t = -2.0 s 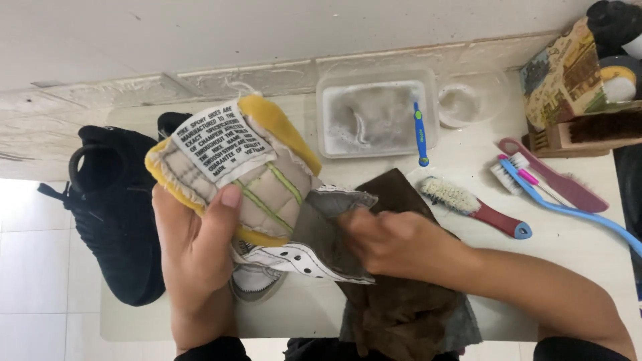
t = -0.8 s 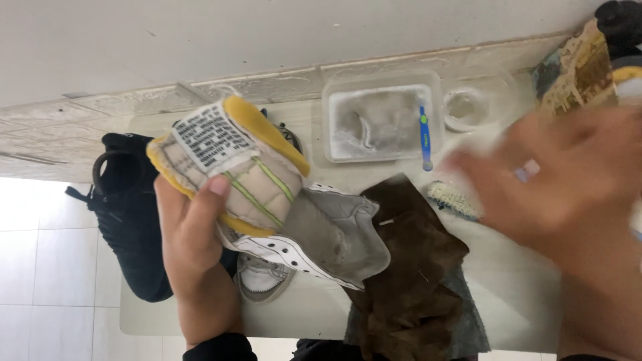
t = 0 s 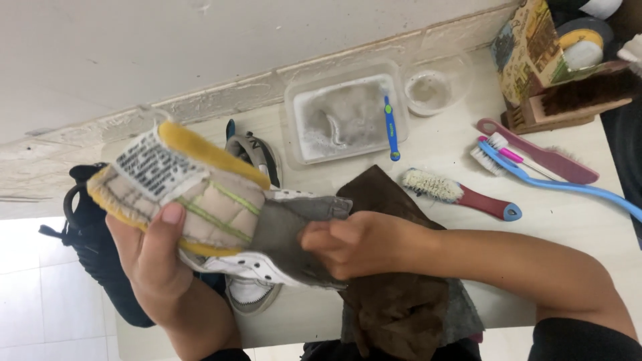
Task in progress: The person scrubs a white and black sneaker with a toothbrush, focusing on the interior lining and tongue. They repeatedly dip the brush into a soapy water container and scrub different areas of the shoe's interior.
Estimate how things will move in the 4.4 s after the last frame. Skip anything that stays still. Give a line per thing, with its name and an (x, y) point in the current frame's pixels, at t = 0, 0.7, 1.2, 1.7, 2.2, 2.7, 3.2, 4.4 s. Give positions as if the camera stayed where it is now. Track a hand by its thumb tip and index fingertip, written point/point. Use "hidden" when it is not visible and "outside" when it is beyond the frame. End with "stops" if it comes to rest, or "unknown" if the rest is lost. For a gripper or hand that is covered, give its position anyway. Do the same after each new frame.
left hand: (180, 203)/(181, 194) (177, 214)/(153, 165) (176, 220)/(157, 184) (184, 215)/(180, 178) (184, 211)/(186, 180) (182, 220)/(151, 176) (187, 216)/(160, 156) (185, 212)/(190, 196)
right hand: (343, 224)/(348, 251) (342, 226)/(341, 249) (333, 224)/(339, 237) (336, 224)/(340, 241) (331, 227)/(333, 239) (344, 227)/(343, 245) (314, 249)/(319, 251) (325, 225)/(349, 244)

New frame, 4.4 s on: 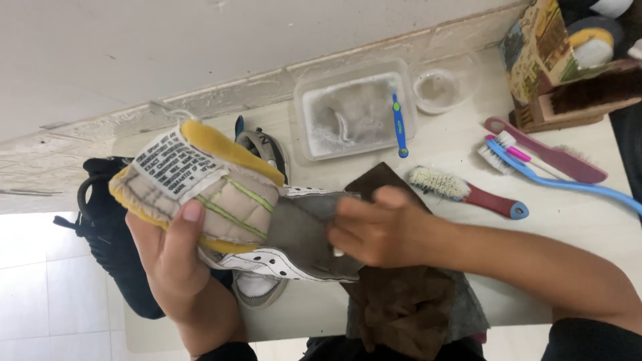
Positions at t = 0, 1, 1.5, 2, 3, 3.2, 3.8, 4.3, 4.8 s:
white and black sneaker with yellow-edged tongue: (253, 221) (265, 235) (259, 242) (255, 220) (256, 209) (255, 220) (254, 232) (255, 243) (258, 262)
white toothbrush: (338, 251) (375, 231) (544, 87) (509, 78) (375, 214) (387, 201) (377, 216) (410, 204) (462, 89)
left hand: (199, 204)/(203, 189) (206, 229)/(208, 205) (209, 233)/(217, 205) (193, 191)/(212, 167) (200, 178)/(207, 144) (208, 192)/(215, 157) (212, 218)/(220, 189) (208, 227)/(222, 189) (175, 294)/(165, 204)
right hand: (332, 220)/(355, 238) (373, 221)/(365, 225) (554, 70)/(543, 97) (514, 68)/(504, 79) (375, 205)/(370, 211) (375, 199)/(373, 206) (367, 216)/(373, 218) (437, 209)/(411, 203) (451, 88)/(450, 84)

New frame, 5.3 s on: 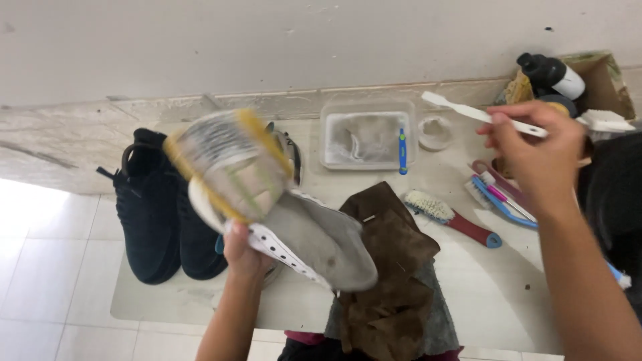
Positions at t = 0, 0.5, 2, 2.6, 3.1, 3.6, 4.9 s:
white and black sneaker with yellow-edged tongue: (279, 213) (348, 230) (336, 228) stops
white toothbrush: (483, 115) (452, 201) (412, 272) (410, 270) (415, 256) (391, 241) (440, 125)
left hand: (242, 223)/(250, 194) (304, 190)/(343, 180) (398, 311)/(374, 294) (397, 312)/(357, 279) (388, 307)/(351, 280) (381, 313)/(328, 274) (379, 315)/(328, 273)
right hand: (497, 115)/(490, 114) (464, 185)/(454, 189) (405, 243)/(431, 254) (419, 241)/(440, 256) (427, 227)/(442, 242) (385, 221)/(399, 233) (468, 115)/(462, 114)

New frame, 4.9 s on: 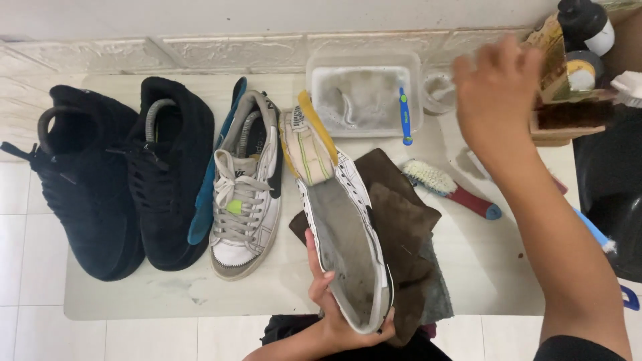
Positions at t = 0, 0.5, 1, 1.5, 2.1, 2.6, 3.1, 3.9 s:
white and black sneaker with yellow-edged tongue: (334, 216) (331, 215) (331, 215) (332, 214) (340, 214) (355, 207) (360, 206) (360, 224)
white toothbrush: (451, 88) (409, 230) (399, 255) (401, 246) (424, 252) (443, 239) (443, 243) (445, 244)
left hand: (390, 312)/(334, 274) (386, 311)/(336, 275) (389, 314)/(334, 275) (388, 313)/(338, 275) (401, 304)/(368, 274) (427, 318)/(402, 264) (429, 314)/(411, 260) (329, 175)/(283, 144)
right hand: (486, 76)/(479, 75) (414, 222)/(415, 219) (390, 261)/(399, 247) (392, 258)/(403, 244) (419, 252)/(431, 242) (439, 231)/(451, 238) (450, 231)/(438, 247) (428, 250)/(455, 242)

